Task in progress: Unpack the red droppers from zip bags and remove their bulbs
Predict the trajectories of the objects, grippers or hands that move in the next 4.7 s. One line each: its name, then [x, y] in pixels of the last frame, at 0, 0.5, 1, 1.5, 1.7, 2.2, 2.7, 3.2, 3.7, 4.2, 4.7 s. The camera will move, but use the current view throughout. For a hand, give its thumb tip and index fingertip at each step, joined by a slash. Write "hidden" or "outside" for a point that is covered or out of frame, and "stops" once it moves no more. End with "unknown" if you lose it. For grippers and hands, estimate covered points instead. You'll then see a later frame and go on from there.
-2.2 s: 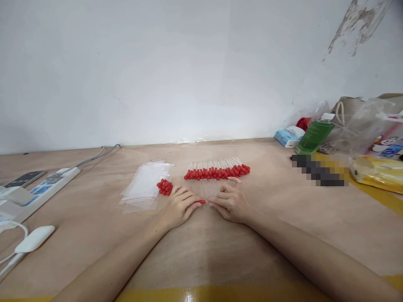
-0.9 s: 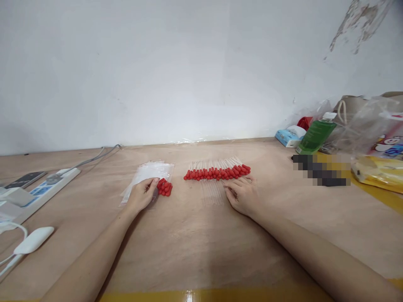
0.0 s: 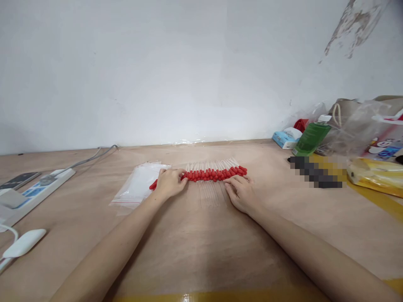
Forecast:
red dropper bulb: [183, 176] [178, 171] [197, 195] [198, 201] [199, 205] [168, 182] [155, 185] hidden hidden hidden hidden
clear glass dropper tube: hidden [185, 165] [208, 194] [207, 201] [208, 204] [220, 185] [225, 187] hidden hidden hidden hidden
red dropper bulb: hidden hidden [184, 178] [184, 178] [184, 178] [184, 178] [184, 178] [184, 178] [187, 176] [198, 196] [202, 205]
clear glass dropper tube: hidden hidden hidden hidden hidden hidden hidden hidden hidden [210, 195] [211, 204]
left hand: [185, 177]/[187, 173] [181, 170]/[183, 167] [189, 200]/[196, 195] [198, 205]/[202, 199] [199, 205]/[201, 206] [163, 188]/[168, 180] [159, 185]/[160, 183] [177, 185]/[178, 181] [190, 174]/[194, 173] [189, 202]/[197, 196] [200, 209]/[205, 202]
right hand: [229, 184]/[224, 184] [227, 184]/[224, 184] [216, 200]/[213, 182] [214, 202]/[209, 199] [213, 205]/[211, 205] [230, 189]/[224, 188] [232, 188]/[230, 190] [220, 203]/[220, 193] [221, 199]/[219, 189] [222, 198]/[223, 177] [216, 206]/[212, 203]

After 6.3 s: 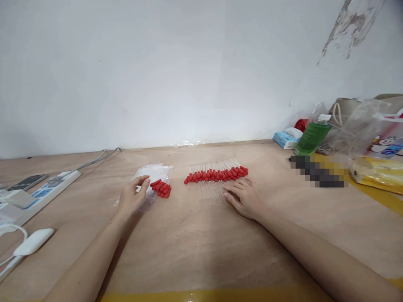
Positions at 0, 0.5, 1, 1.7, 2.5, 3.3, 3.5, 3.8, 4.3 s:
red dropper bulb: [186, 180] [186, 180] [182, 170] [202, 203] [194, 206] [155, 181] [152, 182] [152, 182] hidden
clear glass dropper tube: hidden hidden [189, 160] [213, 203] [215, 207] [224, 193] hidden hidden hidden
left hand: [149, 181]/[150, 178] [187, 182]/[187, 175] [183, 174]/[181, 169] [196, 207]/[200, 199] [190, 205]/[195, 208] [155, 182]/[156, 180] [159, 180]/[160, 178] [186, 183]/[188, 180] [187, 179]/[190, 178]
right hand: [226, 194]/[224, 190] [226, 193]/[222, 184] [227, 191]/[223, 182] [219, 205]/[213, 200] [225, 205]/[221, 206] [229, 192]/[227, 189] [226, 194]/[225, 192] [225, 195]/[224, 191] [223, 197]/[221, 191]

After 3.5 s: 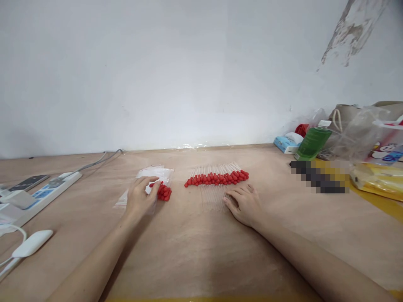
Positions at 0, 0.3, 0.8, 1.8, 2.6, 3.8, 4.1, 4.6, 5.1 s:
red dropper bulb: [187, 184] [187, 184] [187, 182] [201, 208] [198, 219] [152, 182] [153, 183] hidden hidden
clear glass dropper tube: hidden hidden hidden [211, 205] [206, 218] [186, 197] [177, 204] [177, 204] [184, 197]
red dropper bulb: hidden hidden hidden hidden hidden hidden hidden [239, 172] [240, 158]
clear glass dropper tube: hidden hidden hidden hidden hidden hidden hidden [236, 166] [232, 150]
left hand: [160, 183]/[161, 181] [186, 186]/[188, 183] [188, 182]/[191, 181] [192, 212]/[200, 206] [195, 217]/[199, 221] [152, 182]/[151, 179] [148, 181]/[149, 176] [154, 184]/[156, 182] [183, 209]/[183, 210]
right hand: [226, 198]/[226, 196] [226, 199]/[224, 195] [224, 201]/[222, 195] [218, 207]/[212, 200] [218, 219]/[215, 221] [186, 209]/[195, 204] [208, 183]/[211, 185] [238, 171]/[240, 173] [243, 160]/[242, 159]

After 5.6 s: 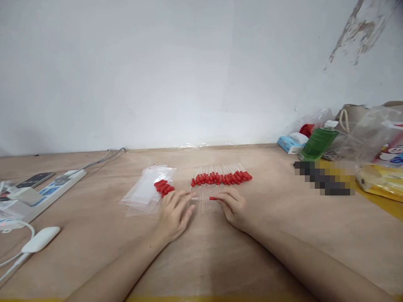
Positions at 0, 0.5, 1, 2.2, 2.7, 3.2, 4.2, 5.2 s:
red dropper bulb: [214, 198] [211, 211] [211, 217] [250, 183] [249, 187] stops
clear glass dropper tube: [201, 199] [201, 212] [202, 217] [181, 191] [188, 194] [188, 200] hidden hidden
red dropper bulb: hidden hidden hidden hidden hidden [244, 175] [214, 212] [247, 181]
clear glass dropper tube: hidden hidden hidden hidden hidden [241, 168] [205, 212] [183, 189]
left hand: [191, 206]/[195, 195] [195, 216]/[200, 214] [193, 220]/[199, 218] [181, 200]/[185, 197] [188, 207]/[189, 196] [192, 212]/[192, 199] [200, 214]/[203, 211] [175, 200]/[182, 190]
right hand: [221, 201]/[213, 199] [214, 211]/[211, 210] [217, 213]/[214, 216] [252, 187]/[251, 184] [251, 190]/[252, 185] [244, 173]/[244, 176] [216, 214]/[212, 209] [249, 185]/[244, 180]

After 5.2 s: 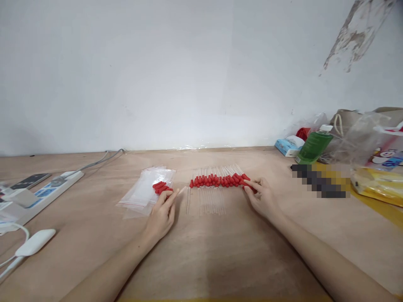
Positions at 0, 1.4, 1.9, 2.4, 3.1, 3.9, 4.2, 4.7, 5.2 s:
red dropper bulb: [245, 183] [244, 191] stops
clear glass dropper tube: [181, 191] [185, 203] hidden hidden hidden hidden hidden hidden hidden
red dropper bulb: hidden [237, 176] [215, 210] [210, 219] [236, 190] [238, 194] stops
clear glass dropper tube: hidden [235, 169] [204, 210] [204, 219] [185, 196] [184, 201] [183, 204] hidden hidden
red dropper bulb: hidden hidden hidden hidden hidden hidden [237, 180] [232, 183] [217, 217]
clear glass dropper tube: hidden hidden hidden hidden hidden hidden hidden [222, 178] [207, 216]
left hand: [174, 202]/[181, 191] [187, 214]/[186, 194] [192, 214]/[198, 204] [200, 221]/[204, 219] [178, 204]/[183, 199] [183, 203]/[187, 196] [179, 201]/[185, 195] [182, 203]/[185, 193] [199, 217]/[203, 215]
right hand: [247, 188]/[242, 182] [240, 172]/[240, 178] [226, 207]/[221, 206] [216, 218]/[215, 218] [241, 194]/[236, 191] [240, 187]/[241, 186] [232, 180]/[233, 181] [236, 188]/[232, 185] [218, 218]/[216, 213]

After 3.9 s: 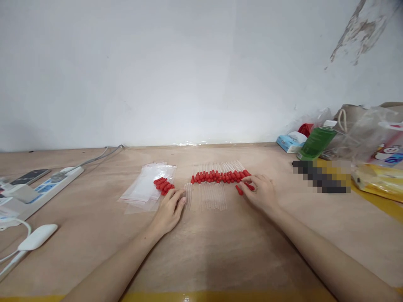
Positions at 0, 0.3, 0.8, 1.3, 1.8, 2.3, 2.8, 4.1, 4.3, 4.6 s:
red dropper bulb: hidden [238, 176] [234, 178] [219, 212] [236, 201] [252, 181] stops
clear glass dropper tube: hidden hidden [223, 173] [208, 212] [189, 203] [178, 187] [178, 193] hidden hidden hidden
glass dropper with red bulb: hidden hidden hidden hidden hidden [244, 171] [244, 171] [234, 165] [214, 195] [210, 210]
left hand: [184, 198]/[188, 192] [180, 197]/[186, 191] [183, 199]/[186, 189] [201, 213]/[204, 211] [186, 208]/[191, 207] [171, 196]/[177, 190] [181, 200]/[181, 199] [185, 209]/[179, 201] [191, 207]/[193, 192] [200, 214]/[204, 211]
right hand: [242, 183]/[242, 182] [233, 176]/[234, 177] [237, 183]/[234, 181] [219, 213]/[218, 209] [237, 202]/[234, 203] [251, 182]/[251, 181] [256, 182]/[251, 181] [241, 173]/[238, 169] [230, 200]/[224, 197] [220, 213]/[215, 210]

